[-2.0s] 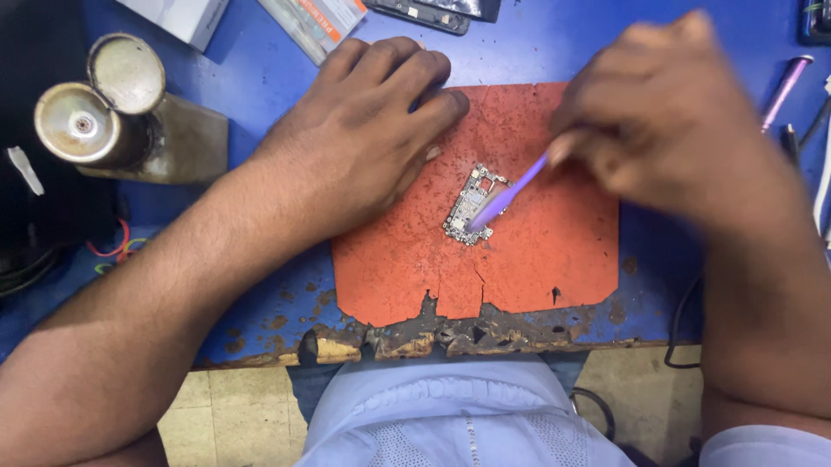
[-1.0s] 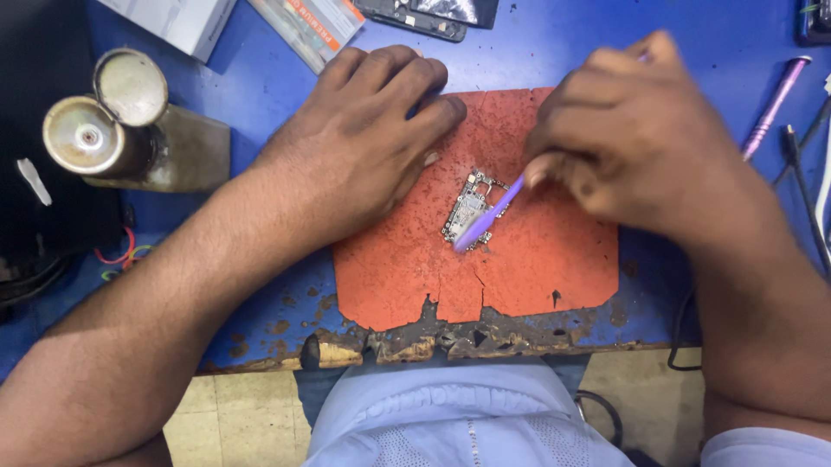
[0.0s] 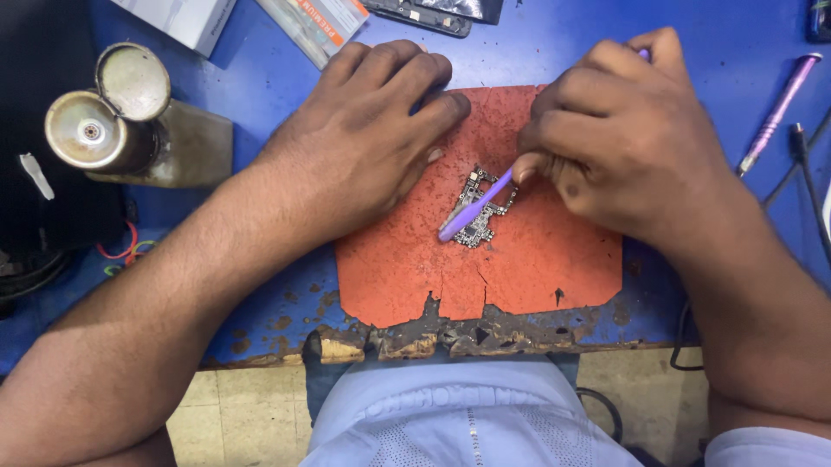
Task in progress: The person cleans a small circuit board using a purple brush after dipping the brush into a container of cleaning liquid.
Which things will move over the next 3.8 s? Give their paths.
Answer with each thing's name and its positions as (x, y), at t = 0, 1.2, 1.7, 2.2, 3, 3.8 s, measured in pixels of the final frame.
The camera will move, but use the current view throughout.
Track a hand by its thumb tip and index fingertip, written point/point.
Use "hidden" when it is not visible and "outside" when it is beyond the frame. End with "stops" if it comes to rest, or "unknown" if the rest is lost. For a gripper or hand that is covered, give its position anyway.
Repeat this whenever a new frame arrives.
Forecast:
purple toothbrush: (487, 198) (519, 152) (497, 184) (520, 161) (508, 187) (518, 186)
right hand: (527, 169)/(540, 154) (546, 126)/(571, 118) (547, 153)/(563, 143) (560, 131)/(576, 119) (558, 153)/(568, 141) (565, 150)/(572, 141)

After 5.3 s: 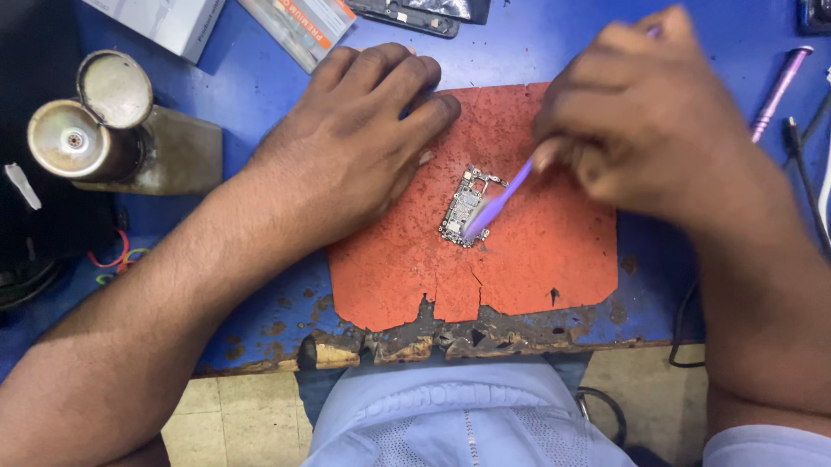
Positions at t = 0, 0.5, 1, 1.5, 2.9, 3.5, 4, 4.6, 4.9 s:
purple toothbrush: (509, 192) (520, 182) (494, 200) (509, 168) (507, 155) (504, 160) (500, 169) (519, 164) (520, 168)
right hand: (547, 153)/(557, 144) (560, 142)/(565, 129) (536, 163)/(543, 153) (546, 132)/(559, 114) (549, 125)/(559, 124) (552, 125)/(570, 123) (552, 129)/(570, 131) (563, 130)/(573, 114) (555, 130)/(567, 109)

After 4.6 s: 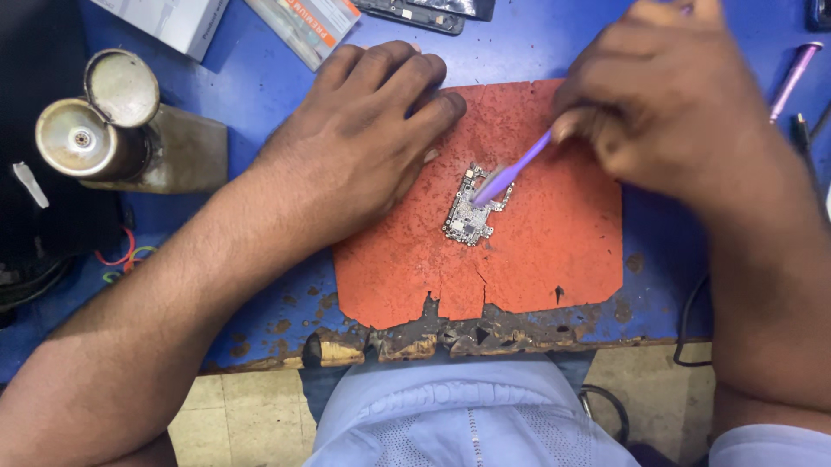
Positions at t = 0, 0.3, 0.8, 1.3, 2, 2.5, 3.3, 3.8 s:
purple toothbrush: (522, 162) (523, 166) (540, 161) (534, 163) (526, 162) (501, 193) (512, 168) (478, 207)
left hand: (431, 148)/(449, 105) (428, 151)/(448, 104) (429, 147)/(449, 107) (436, 236)/(480, 158) (439, 240)/(480, 164) (429, 237)/(481, 159) (437, 252)/(467, 163) (443, 196)/(472, 154)
right hand: (567, 127)/(577, 111) (559, 127)/(570, 107) (585, 121)/(589, 110) (570, 126)/(585, 113) (569, 115)/(582, 112) (542, 158)/(551, 147) (541, 141)/(556, 113) (515, 172)/(539, 146)

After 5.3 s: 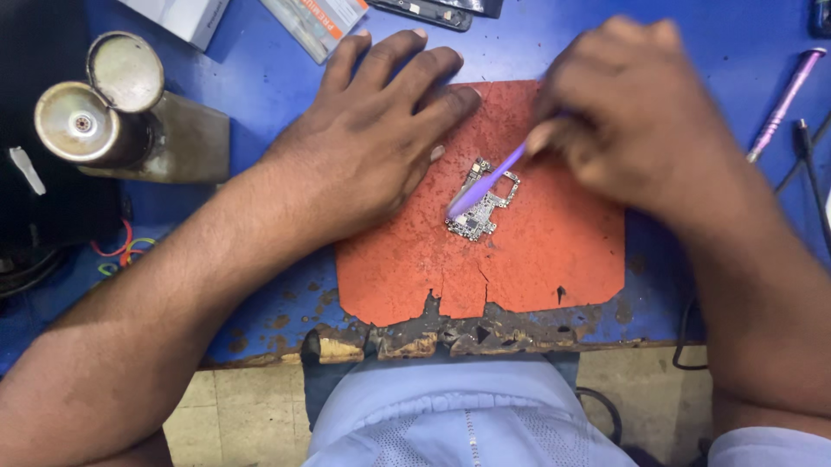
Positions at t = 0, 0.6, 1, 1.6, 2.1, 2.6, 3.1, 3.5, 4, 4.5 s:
purple toothbrush: (496, 174) (475, 199) (487, 188) (489, 184) (532, 145) (498, 201) (528, 163) (513, 176) (508, 191) (505, 179)
left hand: (436, 148)/(468, 95) (437, 146)/(467, 96) (439, 147)/(466, 99) (440, 146)/(468, 97) (439, 148)/(466, 97) (454, 201)/(481, 155) (457, 179)/(469, 156) (454, 182)/(458, 156) (453, 185)/(456, 158) (451, 181)/(459, 152)
right hand: (537, 147)/(559, 123) (511, 172)/(535, 149) (531, 157)/(555, 137) (531, 157)/(554, 137) (552, 120)/(588, 98) (538, 167)/(554, 145) (555, 129)/(585, 97) (552, 142)/(572, 122) (545, 161)/(566, 134) (545, 142)/(562, 124)

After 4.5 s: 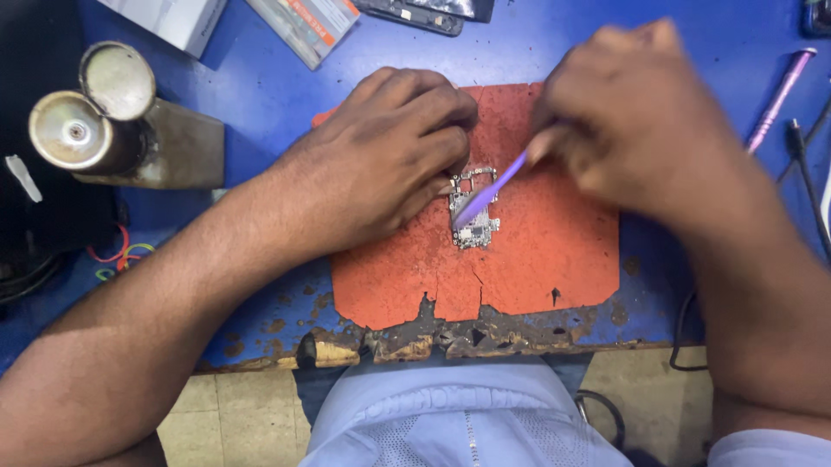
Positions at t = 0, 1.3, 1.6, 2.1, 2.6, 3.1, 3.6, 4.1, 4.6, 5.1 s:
purple toothbrush: (500, 183) (518, 200) (515, 201) (512, 210) (507, 201) (496, 202) (506, 175) (491, 193) (526, 169) (510, 174)
right hand: (540, 146)/(556, 128) (551, 161)/(571, 144) (550, 161)/(564, 142) (549, 170)/(569, 150) (545, 158)/(562, 141) (537, 165)/(560, 146) (549, 142)/(567, 120) (535, 159)/(558, 140) (560, 140)/(580, 116) (563, 140)/(577, 123)

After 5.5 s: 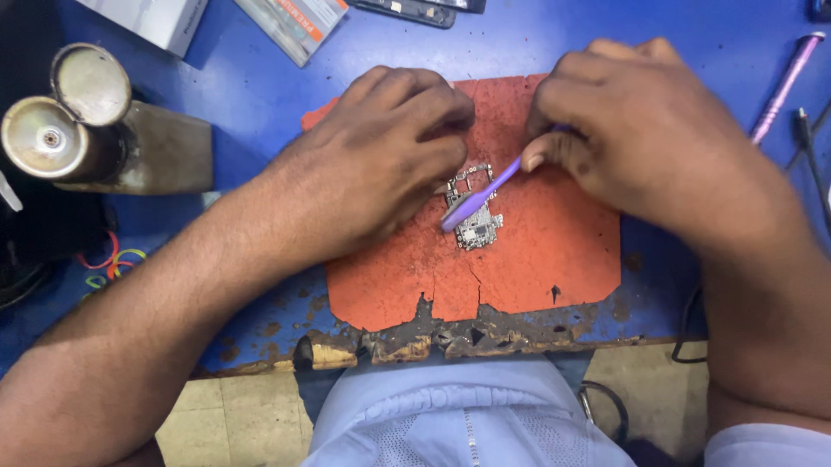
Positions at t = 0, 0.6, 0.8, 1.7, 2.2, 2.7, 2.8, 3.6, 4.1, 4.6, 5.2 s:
purple toothbrush: (492, 187) (507, 168) (520, 167) (536, 159) (579, 113) (574, 111) (573, 117) (518, 186) (531, 186) (509, 205) (492, 215)
small circuit board: (473, 206) (475, 206) (474, 205) (478, 203) (475, 202) (455, 208) stops
left hand: (439, 187)/(446, 161) (438, 189)/(451, 160) (439, 185)/(445, 162) (437, 187)/(444, 163) (474, 258)/(451, 144) (407, 237)/(478, 163) (422, 230)/(463, 145) (418, 229)/(456, 192) stops
right hand: (547, 155)/(567, 129) (555, 143)/(566, 117) (559, 142)/(576, 112) (570, 132)/(587, 112) (633, 67)/(653, 64) (645, 74)/(656, 63) (629, 77)/(648, 64) (559, 147)/(562, 127) (567, 150)/(577, 128) (546, 168)/(556, 152) (537, 173)/(535, 154)

